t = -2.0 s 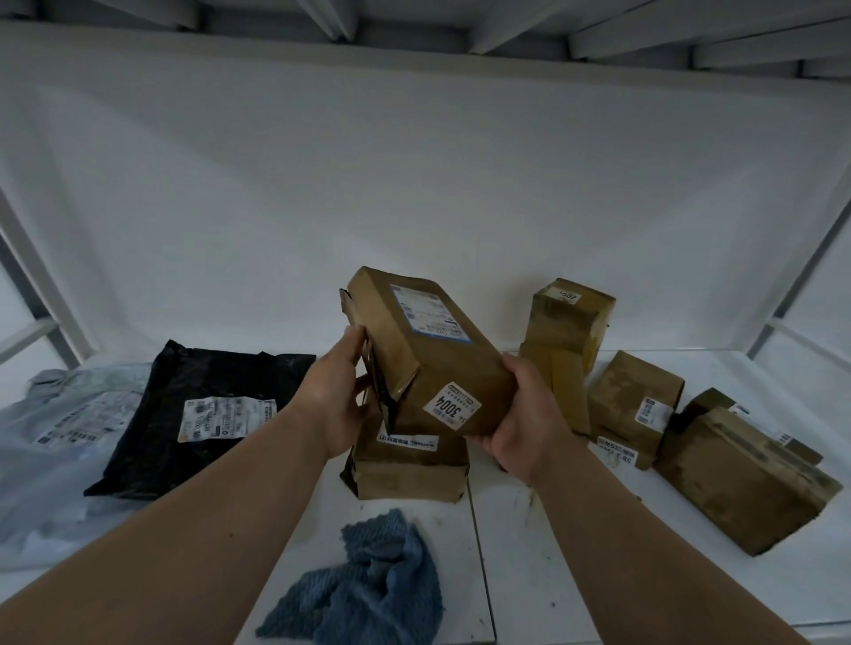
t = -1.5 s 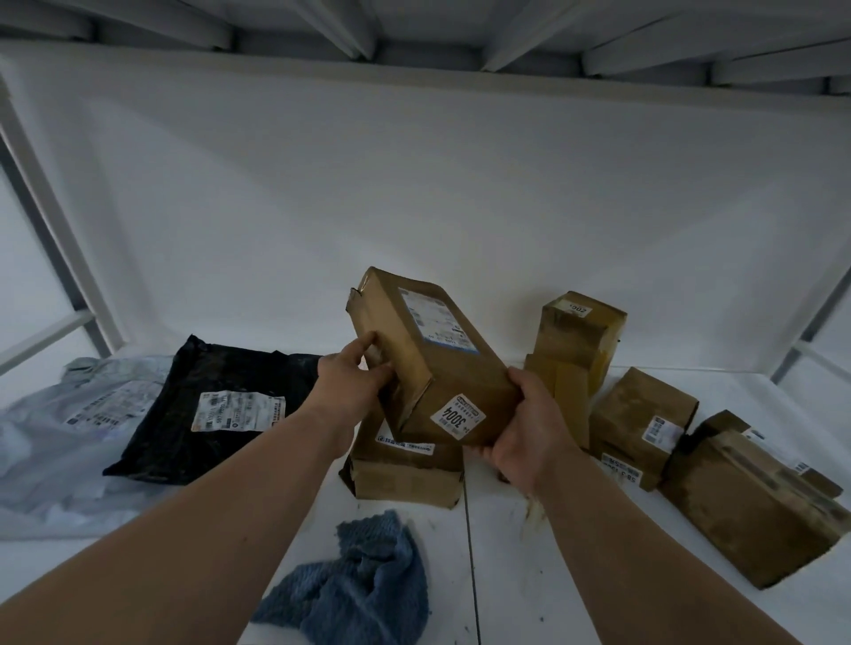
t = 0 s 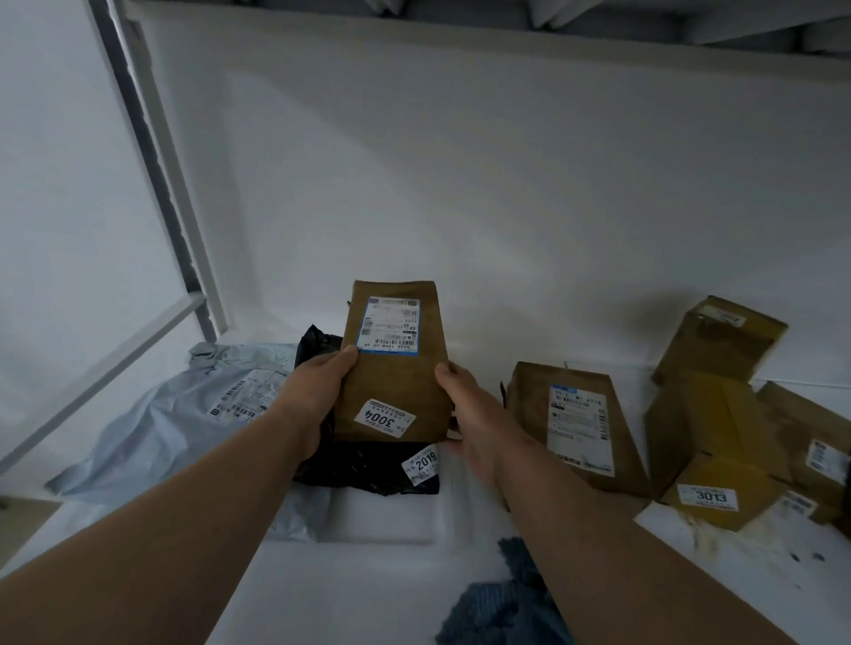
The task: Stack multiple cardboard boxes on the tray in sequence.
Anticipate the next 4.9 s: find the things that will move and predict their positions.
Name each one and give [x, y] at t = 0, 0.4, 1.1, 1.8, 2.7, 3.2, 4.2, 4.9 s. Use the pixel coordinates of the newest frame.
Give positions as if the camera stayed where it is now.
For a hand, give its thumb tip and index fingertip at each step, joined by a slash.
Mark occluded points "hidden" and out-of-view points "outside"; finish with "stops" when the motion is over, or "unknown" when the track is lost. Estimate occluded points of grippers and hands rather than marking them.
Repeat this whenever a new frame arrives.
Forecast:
cardboard box labeled 3004: [392, 359] [259, 337] [147, 390] [158, 381] [252, 393] stops
cardboard box labeled 3003: [574, 432] [574, 432] [574, 432] [574, 432] [574, 432] [574, 432] [584, 419] [577, 388]
left hand: [358, 347]/[365, 356] [223, 327]/[223, 336] [122, 384]/[122, 373] [144, 393]/[142, 378] [399, 347]/[403, 369] [578, 397]/[552, 388] [559, 424]/[559, 431] [538, 431]/[555, 401]
right hand: [438, 365]/[432, 364] [315, 346]/[319, 343] [182, 400]/[226, 372] [180, 417]/[204, 375] [429, 382]/[425, 389] [655, 419]/[639, 423] [633, 447]/[624, 429] [629, 456]/[620, 398]

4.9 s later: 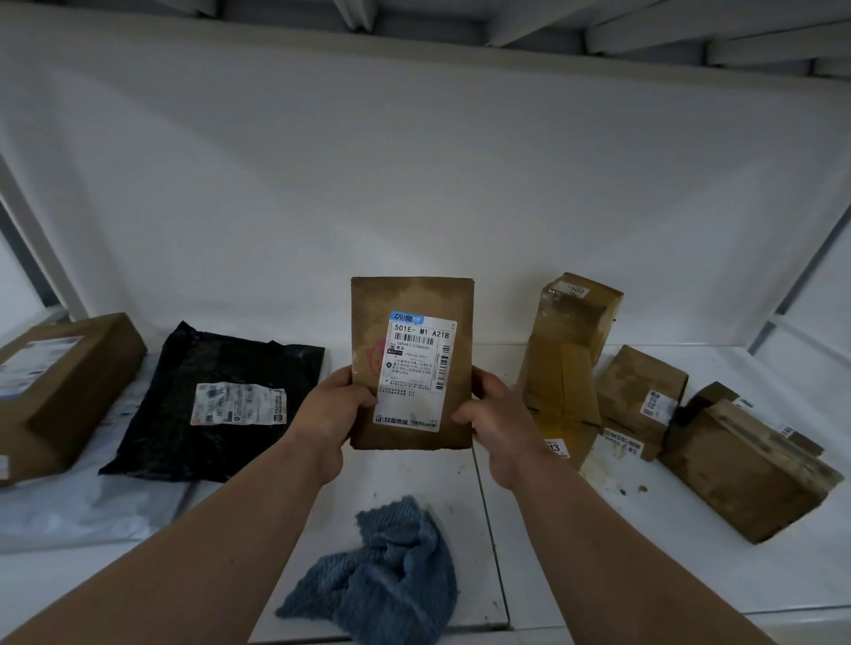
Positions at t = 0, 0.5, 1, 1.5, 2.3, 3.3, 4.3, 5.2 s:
cardboard box labeled 3003: [412, 363] [420, 345] [422, 356] [452, 361] [423, 380] [401, 369] [392, 380] [395, 379]
left hand: [367, 404]/[387, 376] [371, 400]/[368, 359] [370, 366]/[378, 366] [417, 363]/[379, 323] [359, 357]/[370, 369] [360, 393]/[357, 369] [323, 330]/[353, 359] [371, 337]/[385, 317]
right hand: [452, 418]/[454, 368] [459, 423]/[455, 377] [462, 388]/[459, 381] [478, 407]/[467, 402] [493, 372]/[464, 396] [441, 415]/[445, 387] [450, 368]/[430, 370] [443, 369]/[422, 373]

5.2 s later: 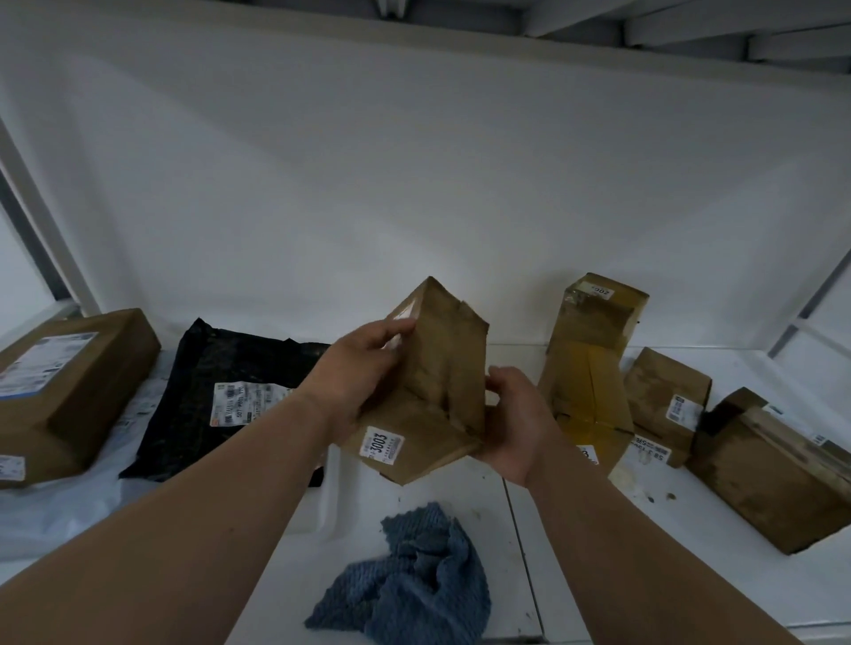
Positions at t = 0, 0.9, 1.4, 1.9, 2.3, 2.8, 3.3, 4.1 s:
cardboard box labeled 3003: [423, 382] [406, 374] [398, 367] [312, 364] [122, 333] outside outside [82, 322]
left hand: [405, 340]/[420, 319] [371, 341]/[384, 341] [355, 337]/[370, 344] [288, 333]/[298, 336] [126, 310]/[132, 310] outside outside [163, 260]/[171, 292]
right hand: [476, 373]/[451, 377] [448, 350]/[429, 365] [439, 360]/[427, 363] [377, 354]/[365, 358] [227, 319]/[219, 324] outside/[20, 293] outside/[21, 328] [217, 349]/[218, 356]

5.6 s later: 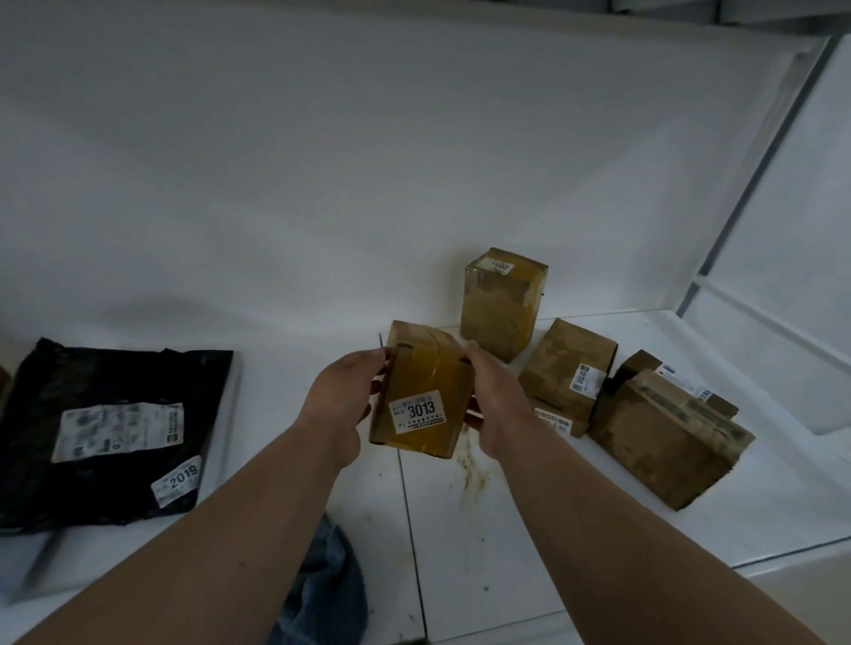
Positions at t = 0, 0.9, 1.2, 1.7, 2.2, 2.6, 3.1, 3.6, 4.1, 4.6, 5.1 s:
yellow-taped box labeled 3013: [423, 390] [341, 419] [341, 398] [335, 371] [317, 357] [263, 364] [99, 372] [17, 421] [25, 415] [13, 409] [13, 409]
left hand: [377, 357]/[390, 355] [295, 402]/[312, 444] [291, 420]/[300, 426] [277, 426]/[292, 403] [248, 396]/[264, 383] [172, 381]/[194, 387] outside outside outside outside [260, 406]/[282, 413]
right hand: [465, 343]/[455, 363] [364, 399]/[346, 380] [388, 380]/[383, 359] [381, 368]/[371, 361] [342, 365]/[338, 353] [247, 382]/[269, 357] [36, 390]/[61, 365] outside outside [41, 416]/[51, 431] [339, 415]/[322, 409]

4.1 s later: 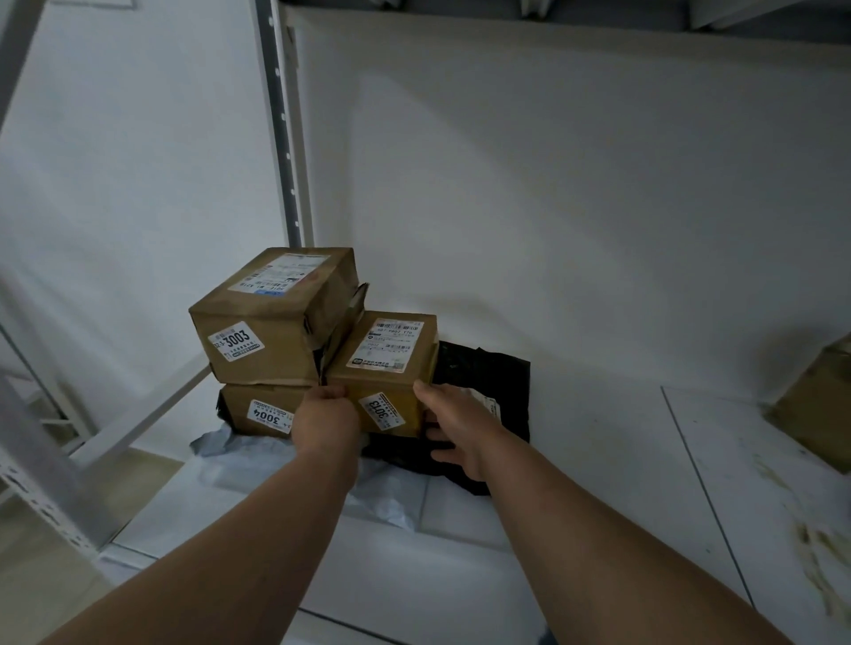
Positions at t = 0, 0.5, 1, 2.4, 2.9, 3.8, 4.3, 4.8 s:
flat stained cardboard box: outside outside outside outside outside [775, 511] [652, 416] [667, 475]
left hand: [332, 400]/[341, 382] [433, 382]/[445, 393] [642, 440]/[667, 456] outside/[844, 493] outside [793, 531]/[811, 521] [670, 428]/[677, 448] [660, 448]/[690, 438]
right hand: [416, 379]/[414, 386] [462, 386]/[460, 400] [732, 480]/[714, 468] outside outside outside [744, 510]/[764, 459] [747, 475]/[715, 448]

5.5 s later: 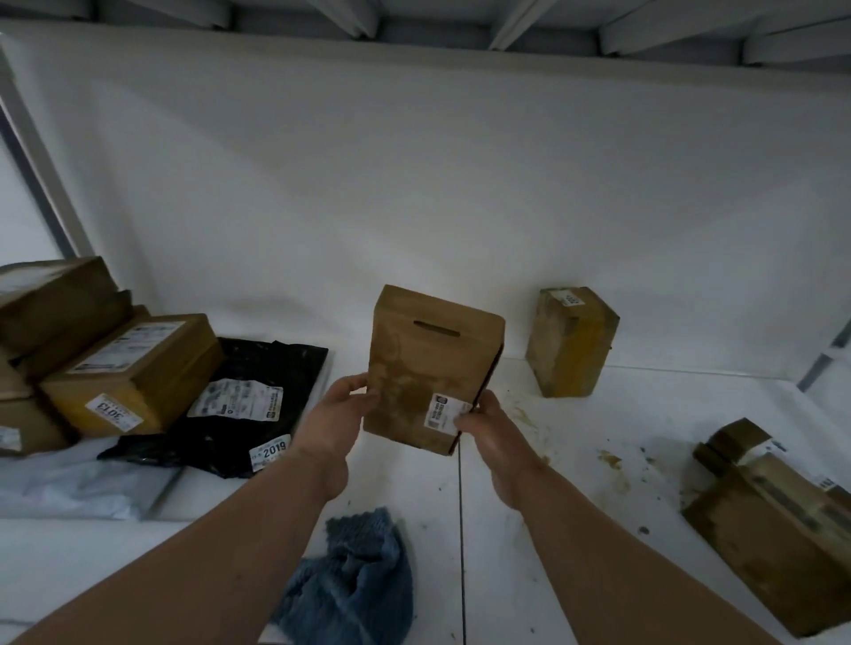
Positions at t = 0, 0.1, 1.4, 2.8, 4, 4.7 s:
flat stained cardboard box: [432, 368] [429, 370] [199, 331] [165, 326] stops
left hand: [376, 389]/[381, 377] [373, 384]/[378, 379] [30, 355]/[14, 376] [174, 403]/[186, 395] [506, 333]/[488, 321] [491, 359]/[481, 357]
right hand: [457, 421]/[453, 396] [453, 421]/[450, 397] [149, 343]/[157, 340] [234, 376]/[224, 370] [560, 309]/[573, 298] [559, 326]/[611, 320]

